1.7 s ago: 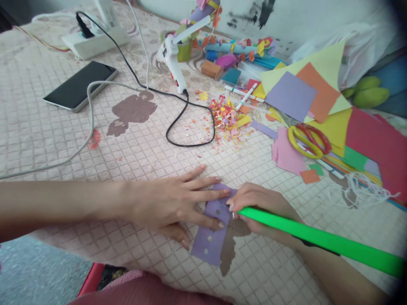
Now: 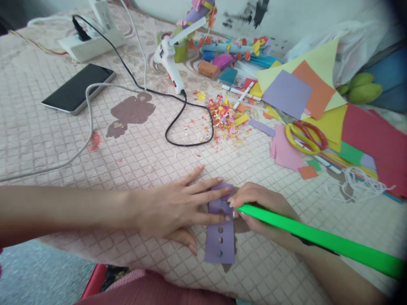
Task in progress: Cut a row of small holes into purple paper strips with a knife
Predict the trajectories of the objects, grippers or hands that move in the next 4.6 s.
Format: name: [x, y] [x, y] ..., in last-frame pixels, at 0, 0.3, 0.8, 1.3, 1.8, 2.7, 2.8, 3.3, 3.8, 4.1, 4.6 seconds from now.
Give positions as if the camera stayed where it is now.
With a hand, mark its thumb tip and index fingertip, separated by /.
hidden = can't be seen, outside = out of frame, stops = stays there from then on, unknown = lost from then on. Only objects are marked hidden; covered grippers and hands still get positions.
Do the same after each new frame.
purple paper strip with holes: [220, 225] [220, 225] [224, 224] [226, 225] [232, 223] [233, 221] stops
green-handled knife: [315, 236] [315, 236] [313, 240] [310, 238] [310, 246] [313, 241] [315, 241] [312, 241] [309, 244] [310, 238] [308, 240]
left hand: [198, 258]/[228, 221] [200, 251]/[229, 219] [200, 254]/[231, 222] [198, 247]/[229, 220] [198, 249]/[231, 222] [198, 250]/[229, 221] [198, 250]/[230, 220] [200, 249]/[229, 219] [199, 249]/[231, 221] [198, 245]/[229, 221] [199, 245]/[231, 219]

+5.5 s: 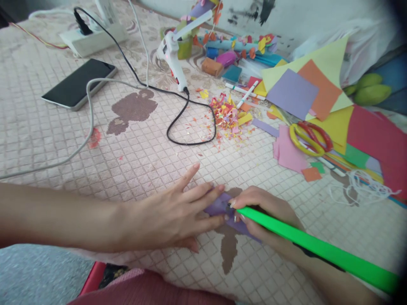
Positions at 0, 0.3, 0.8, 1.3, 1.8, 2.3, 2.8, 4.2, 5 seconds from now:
purple paper strip with holes: [231, 217] [231, 216] [231, 215] [230, 213] [230, 213] [230, 211] [230, 210] [230, 204] [229, 204]
green-handled knife: [314, 245] [319, 246] [321, 257] [312, 253] [312, 255] [316, 252] [314, 252] [319, 249] [317, 249]
left hand: [198, 249]/[229, 218] [194, 239]/[226, 218] [196, 248]/[227, 219] [193, 237]/[226, 217] [193, 239]/[227, 216] [195, 238]/[228, 218] [190, 233]/[228, 215] [195, 241]/[228, 218] [194, 241]/[226, 217]

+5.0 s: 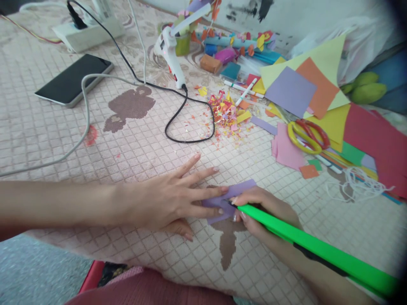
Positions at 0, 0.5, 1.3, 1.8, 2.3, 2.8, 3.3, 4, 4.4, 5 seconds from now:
green-handled knife: [314, 245] [305, 249] [298, 240] [303, 241] [311, 240] stops
left hand: [193, 239]/[225, 214] [190, 238]/[221, 224] [192, 240]/[222, 223] [190, 235]/[221, 221] [191, 234]/[223, 221] [190, 232]/[222, 220] [193, 234]/[224, 218] stops

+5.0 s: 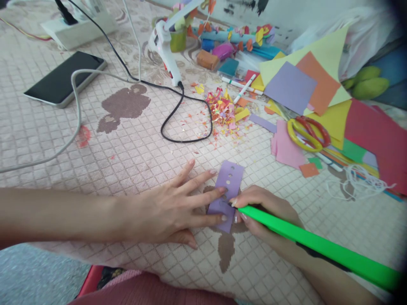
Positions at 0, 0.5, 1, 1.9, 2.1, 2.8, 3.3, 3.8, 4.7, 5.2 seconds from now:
purple paper strip with holes: [226, 197] [225, 197] [224, 196] [222, 195] [222, 192] [221, 195] [220, 195] [219, 196] stops
green-handled knife: [314, 242] [316, 244] [314, 243] [316, 246] [317, 246] [317, 249] [320, 250] [318, 249] stops
left hand: [195, 244]/[224, 219] [193, 243]/[226, 218] [196, 246]/[227, 216] [198, 247]/[223, 213] [196, 238]/[223, 210] [199, 248]/[220, 211] [197, 247]/[222, 221] [197, 251]/[224, 217] stops

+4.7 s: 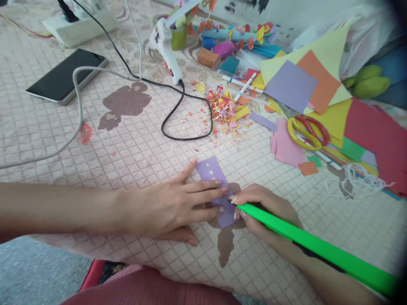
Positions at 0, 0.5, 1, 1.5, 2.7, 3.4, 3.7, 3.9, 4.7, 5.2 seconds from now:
green-handled knife: [314, 244] [312, 244] [312, 245] [311, 245] [313, 245] [319, 245] [323, 245] [321, 246] [316, 244] [312, 241]

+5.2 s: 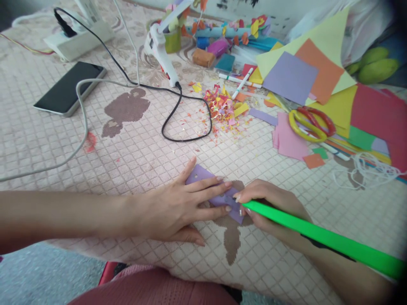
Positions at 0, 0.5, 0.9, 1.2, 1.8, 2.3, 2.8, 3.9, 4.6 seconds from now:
purple paper strip with holes: [216, 192] [215, 193] [216, 193] [215, 193] [215, 195] [214, 197] [214, 197] [215, 197] [214, 202]
green-handled knife: [319, 235] [321, 236] [320, 235] [321, 235] [322, 235] [324, 237] [322, 236] [323, 234] [328, 236]
left hand: [204, 242]/[230, 212] [204, 242]/[233, 211] [205, 241]/[229, 213] [205, 239]/[230, 213] [207, 240]/[229, 212] [208, 239]/[230, 209] [205, 237]/[230, 211] [203, 240]/[231, 210] [201, 233]/[233, 212]

